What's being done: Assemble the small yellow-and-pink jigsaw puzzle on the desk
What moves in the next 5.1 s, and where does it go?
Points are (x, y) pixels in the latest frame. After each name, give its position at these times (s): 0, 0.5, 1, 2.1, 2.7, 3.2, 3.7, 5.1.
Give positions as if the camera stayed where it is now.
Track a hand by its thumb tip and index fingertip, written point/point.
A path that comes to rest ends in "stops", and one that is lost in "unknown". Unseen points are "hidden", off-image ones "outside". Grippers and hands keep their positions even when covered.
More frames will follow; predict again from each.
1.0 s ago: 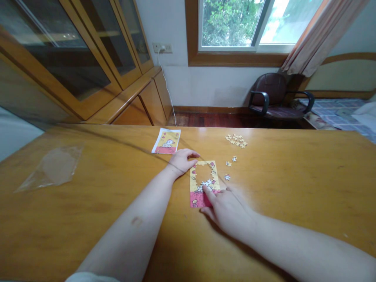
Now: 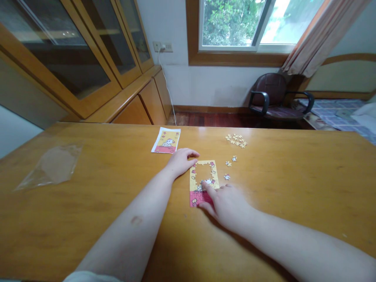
white puzzle piece with dark lines: (227, 177) (227, 177) (227, 177) (214, 181) (209, 189) (208, 189) (206, 189) (201, 183)
right hand: (200, 203)/(204, 183) (203, 201)/(205, 184) (210, 187)/(213, 176) (219, 179)/(215, 182) (210, 196)/(209, 194) (210, 200)/(213, 198) (209, 203)/(208, 195) (205, 202)/(203, 186)

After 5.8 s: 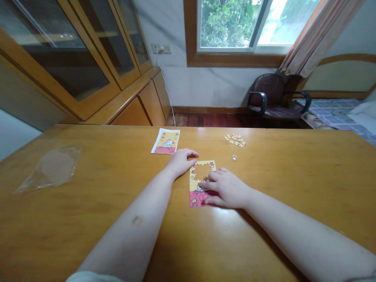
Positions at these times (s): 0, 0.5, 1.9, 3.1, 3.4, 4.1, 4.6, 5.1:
yellow-and-white puzzle piece: hidden hidden (224, 183) (207, 189) (205, 185) (202, 178) stops
right hand: (204, 204)/(200, 187) (203, 205)/(198, 185) (229, 185)/(226, 183) (208, 195)/(211, 194) (206, 196)/(209, 191) (205, 195)/(205, 184) (204, 196)/(204, 182) (204, 196)/(204, 180)

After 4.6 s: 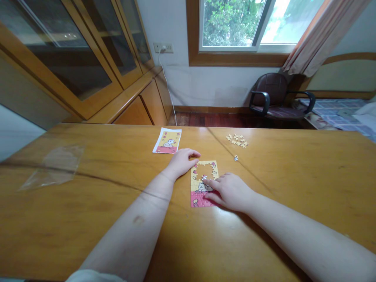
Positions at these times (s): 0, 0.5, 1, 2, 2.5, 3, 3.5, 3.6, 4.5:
white puzzle piece with red marks: (236, 157) (236, 157) (236, 157) (218, 179) (212, 184) (212, 183) (210, 178) (210, 178) (208, 176)
right hand: (206, 196)/(206, 182) (206, 196)/(205, 180) (240, 157)/(234, 156) (222, 177)/(221, 178) (215, 183)/(212, 185) (210, 211)/(213, 184) (207, 204)/(212, 180) (208, 203)/(212, 180) (205, 194)/(209, 176)

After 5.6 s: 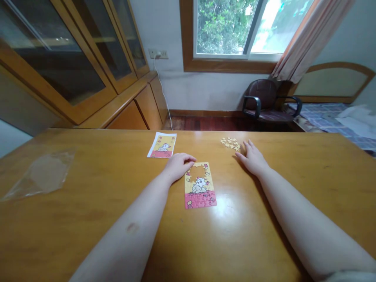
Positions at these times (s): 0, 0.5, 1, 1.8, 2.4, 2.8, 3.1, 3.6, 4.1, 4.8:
bunch of yellow puzzle pieces: (231, 143) (230, 145) (224, 171) (228, 169) (229, 167) (229, 166) (229, 166) (226, 164) (228, 169) (227, 172)
right hand: (237, 150)/(244, 140) (219, 150)/(218, 140) (228, 168)/(222, 159) (229, 163)/(223, 158) (235, 158)/(228, 155) (240, 154)/(233, 162) (239, 158)/(231, 156) (224, 178)/(217, 169) (234, 164)/(228, 160) (226, 168)/(222, 166)

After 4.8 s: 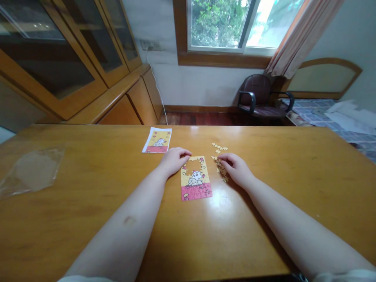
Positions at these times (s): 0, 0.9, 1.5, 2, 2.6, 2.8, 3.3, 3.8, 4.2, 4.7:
yellow puzzle piece: (214, 158) (210, 157) (208, 159) (197, 173) (199, 180) (198, 180) (196, 175) (194, 170) stops
right hand: (221, 161)/(217, 160) (213, 159)/(210, 159) (215, 160)/(207, 161) (201, 174)/(199, 174) (203, 179)/(208, 186) (202, 191)/(202, 187) (196, 190)/(198, 177) (192, 185)/(196, 174) (189, 186)/(194, 172) (191, 183)/(195, 170)

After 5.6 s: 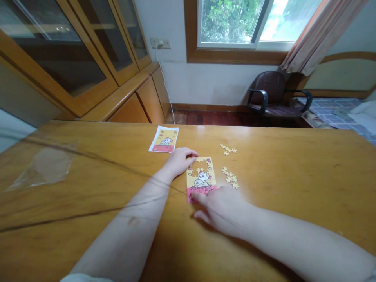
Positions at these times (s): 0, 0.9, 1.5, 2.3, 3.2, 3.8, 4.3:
yellow puzzle piece: (224, 169) (224, 170) (223, 171) (200, 180) (199, 179) (196, 176) (196, 175)
right hand: (195, 216)/(198, 201) (227, 169)/(224, 169) (228, 171)/(225, 171) (203, 182)/(200, 182) (197, 198)/(201, 181) (194, 194)/(198, 178) (194, 193)/(197, 176)

